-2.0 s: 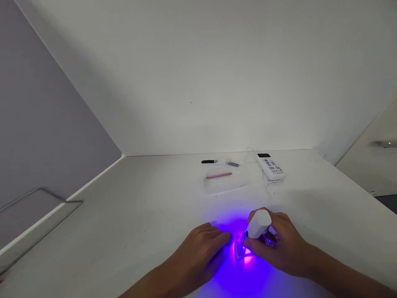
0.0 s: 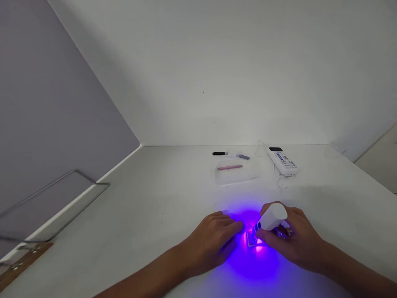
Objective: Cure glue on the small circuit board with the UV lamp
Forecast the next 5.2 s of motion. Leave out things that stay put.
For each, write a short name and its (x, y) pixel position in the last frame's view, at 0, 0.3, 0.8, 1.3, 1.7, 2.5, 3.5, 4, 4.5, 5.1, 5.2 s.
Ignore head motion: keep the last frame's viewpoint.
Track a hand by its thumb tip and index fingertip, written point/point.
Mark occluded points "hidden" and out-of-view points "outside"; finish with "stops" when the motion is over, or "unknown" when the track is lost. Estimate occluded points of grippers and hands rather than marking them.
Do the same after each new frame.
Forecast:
white handheld UV lamp: (270, 219) (270, 219) (270, 219) (271, 219) (275, 218) (278, 225) stops
right hand: (256, 231)/(264, 236) (255, 231)/(262, 236) (254, 233)/(264, 235) (256, 232)/(264, 235) (260, 231)/(268, 233) (258, 231)/(269, 237) (260, 228)/(276, 239) (260, 228)/(279, 239) stops

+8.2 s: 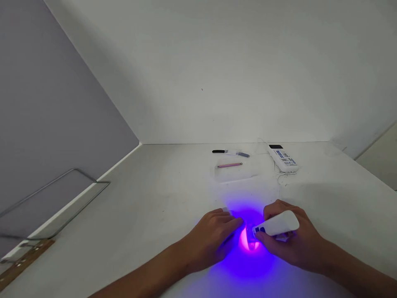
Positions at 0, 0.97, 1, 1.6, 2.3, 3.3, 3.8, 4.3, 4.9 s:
right hand: (259, 227)/(273, 237) (261, 227)/(274, 236) (261, 227)/(274, 236) (262, 227)/(274, 236) (265, 227)/(279, 238) (266, 227)/(279, 237) (267, 227)/(279, 238) (260, 228)/(270, 240) (260, 229)/(267, 237)

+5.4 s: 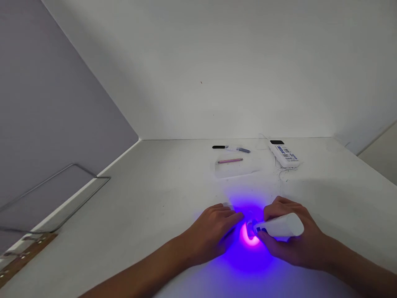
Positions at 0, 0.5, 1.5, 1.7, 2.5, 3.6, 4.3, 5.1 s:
white handheld UV lamp: (279, 227) (279, 227) (278, 228) (278, 228) (275, 233) stops
right hand: (261, 224)/(267, 229) (261, 223)/(265, 228) (261, 226)/(263, 231) (261, 226)/(263, 230) (259, 232)/(259, 233) stops

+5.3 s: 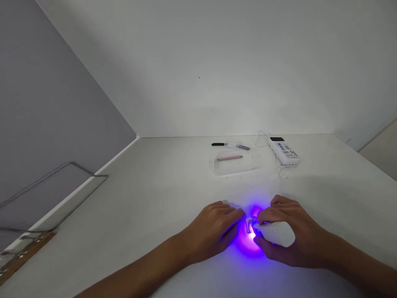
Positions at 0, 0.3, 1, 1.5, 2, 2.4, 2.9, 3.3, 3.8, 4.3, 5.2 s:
white handheld UV lamp: (274, 233) (274, 234) (275, 236) (275, 236) (276, 237) (278, 239) stops

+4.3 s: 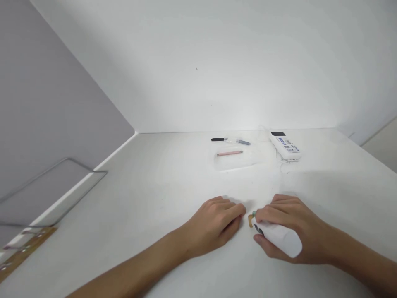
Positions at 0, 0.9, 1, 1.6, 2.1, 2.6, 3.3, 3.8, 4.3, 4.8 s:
white handheld UV lamp: (279, 236) (279, 237) (279, 237) (279, 237) (279, 237) (279, 237) (281, 242) (281, 242) (281, 240) (290, 220)
right hand: (259, 230)/(261, 232) (258, 232)/(261, 233) (258, 231)/(261, 233) (257, 232)/(262, 233) (258, 232)/(262, 233) (257, 232)/(261, 232) (258, 233)/(262, 234) (257, 232)/(261, 233) (258, 232)/(262, 234) (262, 221)/(270, 227)

